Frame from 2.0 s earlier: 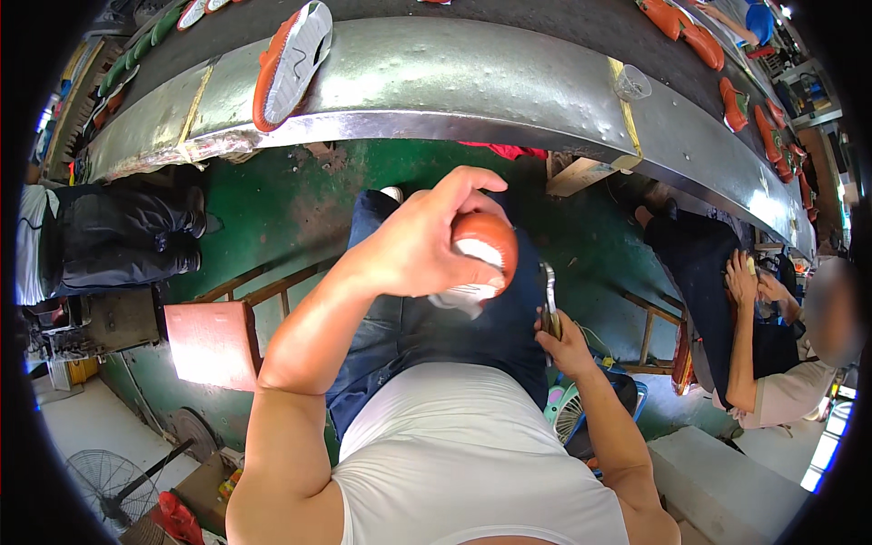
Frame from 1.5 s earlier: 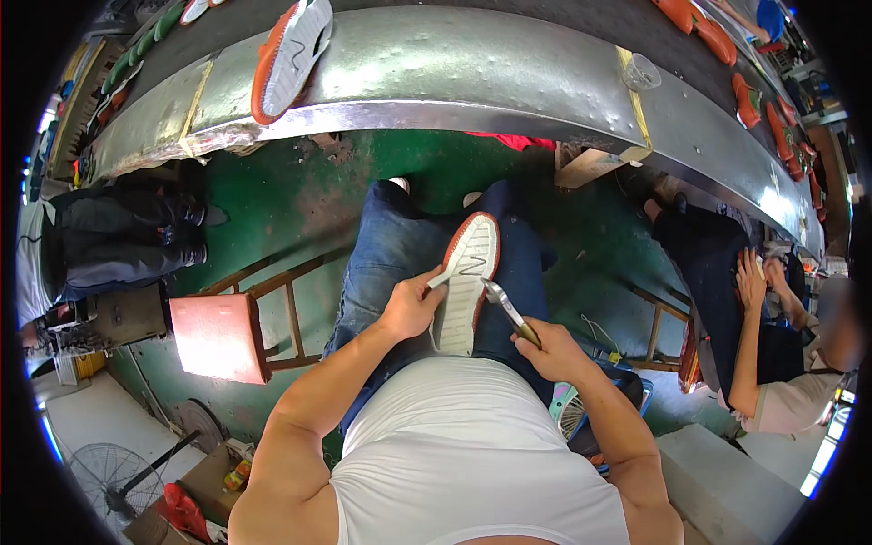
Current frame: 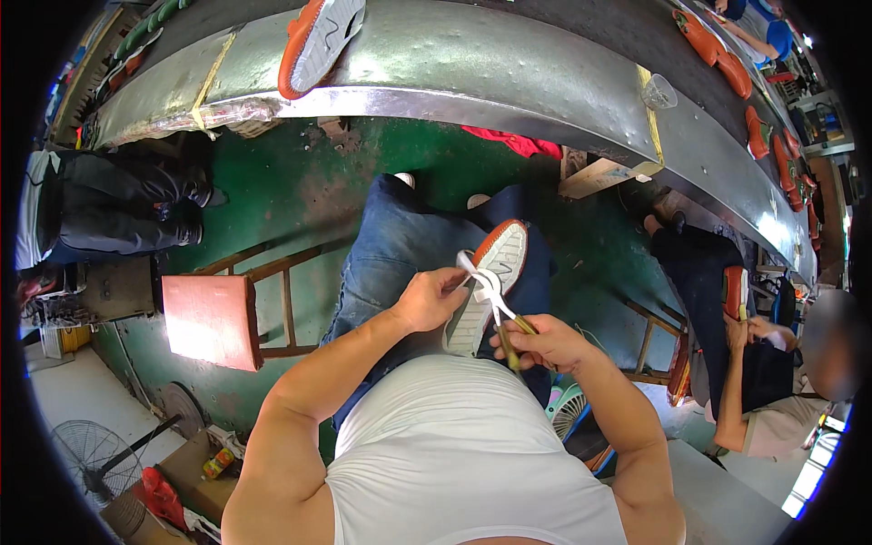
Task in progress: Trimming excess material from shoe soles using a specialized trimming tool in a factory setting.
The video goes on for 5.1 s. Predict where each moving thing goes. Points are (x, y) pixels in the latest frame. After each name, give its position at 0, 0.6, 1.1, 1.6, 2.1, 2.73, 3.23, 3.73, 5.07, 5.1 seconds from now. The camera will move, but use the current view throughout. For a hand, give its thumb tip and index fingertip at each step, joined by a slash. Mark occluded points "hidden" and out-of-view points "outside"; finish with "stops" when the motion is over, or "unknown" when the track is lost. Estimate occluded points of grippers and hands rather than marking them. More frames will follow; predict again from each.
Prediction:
orange lace-up shoe on green last: (485, 282) (487, 282) (474, 283) (472, 280) (480, 279) (475, 280) (476, 283) (481, 281) (468, 295) (468, 295)
metal shoe pliers: (501, 316) (508, 308) (496, 298) (507, 299) (500, 305) (492, 260) (498, 300) (529, 312) (477, 341) (477, 340)
left hand: (464, 289)/(466, 270) (466, 295)/(461, 290) (454, 282)/(465, 271) (466, 280)/(450, 253) (463, 290)/(471, 249) (463, 292)/(447, 248) (467, 324)/(451, 273) (467, 326)/(458, 267) (420, 330)/(420, 308) (421, 330)/(421, 308)
right hand: (508, 339)/(497, 335) (525, 334)/(523, 306) (512, 319)/(521, 312) (507, 328)/(503, 323) (495, 319)/(486, 319) (501, 273)/(511, 288) (502, 320)/(515, 322) (529, 319)/(520, 330) (495, 357)/(488, 357) (498, 356)/(491, 357)

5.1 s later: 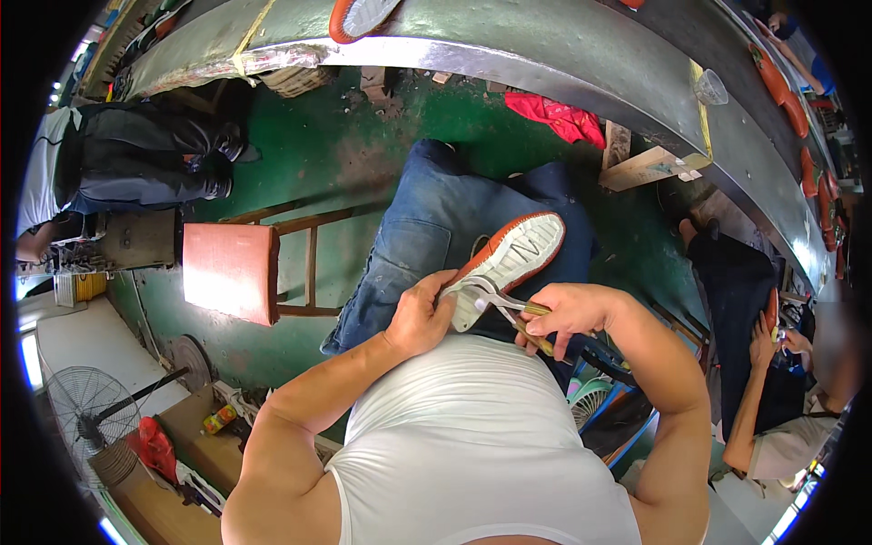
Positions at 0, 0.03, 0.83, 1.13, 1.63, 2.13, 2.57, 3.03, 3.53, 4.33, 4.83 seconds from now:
orange lace-up shoe on green last: (504, 266) (504, 266) (509, 270) (516, 273) (511, 261) (566, 95) (579, 77) (594, 67) (601, 75) (549, 104) (566, 88)
metal shoe pliers: (511, 312) (511, 312) (512, 325) (515, 331) (538, 291) (535, 321) (526, 317) stops
left hand: (449, 296)/(452, 274) (450, 297)/(452, 274) (463, 311)/(468, 275) (485, 299)/(483, 258) (480, 290)/(485, 249) (518, 66)/(575, 90) (522, 59)/(580, 77) (570, 30)/(576, 11) (590, 11)/(612, 44) (506, 81)/(546, 107) (524, 53)/(569, 79)
right hand: (526, 334)/(517, 334) (529, 333)/(520, 334) (526, 345)/(534, 339) (544, 346)/(549, 342) (544, 313)/(547, 315) (564, 319)/(581, 293) (574, 169)/(631, 86) (578, 145)/(642, 59) (567, 110)/(644, 64) (608, 157)/(603, 117) (613, 131)/(607, 92)

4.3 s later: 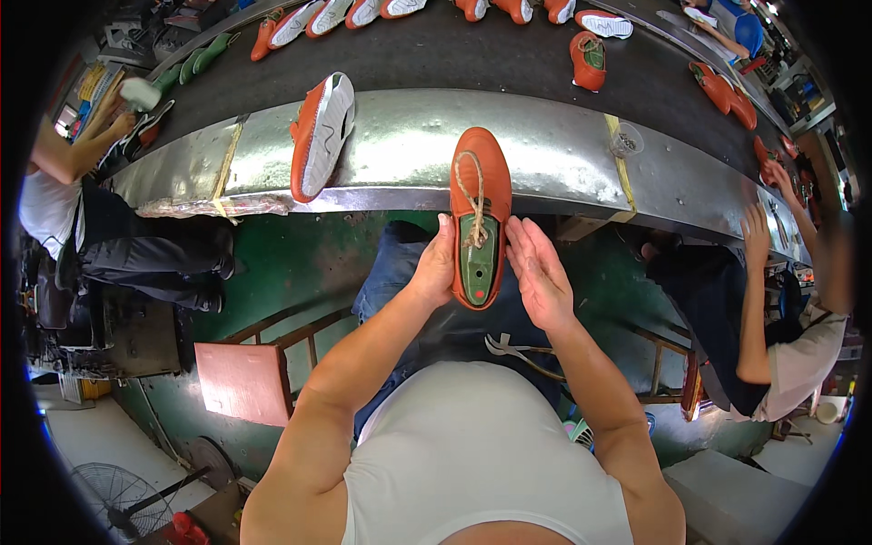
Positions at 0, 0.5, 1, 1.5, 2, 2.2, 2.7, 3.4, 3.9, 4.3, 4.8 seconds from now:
orange lace-up shoe on green last: (480, 218) (485, 211) (481, 208) (484, 288) (481, 334) (487, 329) (562, 219) (575, 76) (602, 84) (591, 73) (603, 76)
orange shoe with white underside: (322, 136) (322, 136) (322, 136) (322, 136) (322, 136) (322, 136) (322, 136) (382, 139) (455, 112) stops
pair of orange shoes with white undersides: (383, 8) (383, 8) (383, 8) (383, 8) (383, 8) (383, 8) (383, 8) (383, 8) (383, 8) (383, 8) outside
left hand: (439, 213)/(480, 217) (447, 189)/(491, 194) (439, 176)/(488, 181) (462, 298)/(454, 266) (463, 297)/(477, 297) (471, 293)/(479, 291) (372, 279)/(352, 245) (368, 178)/(350, 151) (415, 66)/(399, 59) (427, 11)/outside (459, 9)/(431, 9)
right hand: (531, 258)/(524, 219) (525, 244)/(520, 205) (495, 275)/(512, 200) (514, 279)/(480, 280) (499, 313)/(471, 319) (505, 313)/(479, 316) (605, 209)/(550, 210) (546, 91)/(570, 67) (590, 99)/(608, 80) (572, 95)/(591, 71) (584, 100)/(598, 75)

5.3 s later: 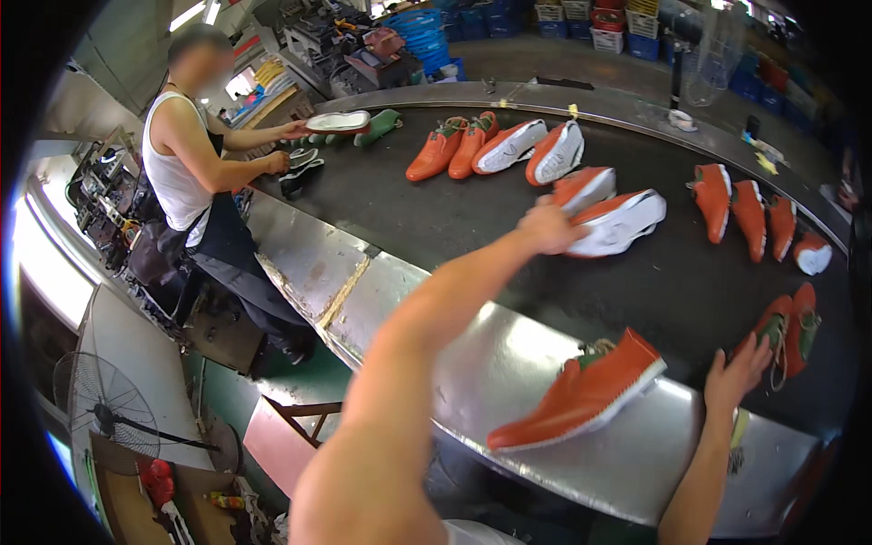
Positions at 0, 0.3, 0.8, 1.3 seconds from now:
orange shoe with white underside: (583, 398) (583, 398) (589, 388) outside
pair of orange shoes with white undersides: (602, 213) (449, 311) (415, 332) (415, 332)
left hand: (589, 233)/(566, 221) (418, 353)/(417, 323) (573, 423)/(556, 365) outside/(465, 536)
right hand: (729, 357)/(759, 334) (717, 361)/(747, 340) outside outside

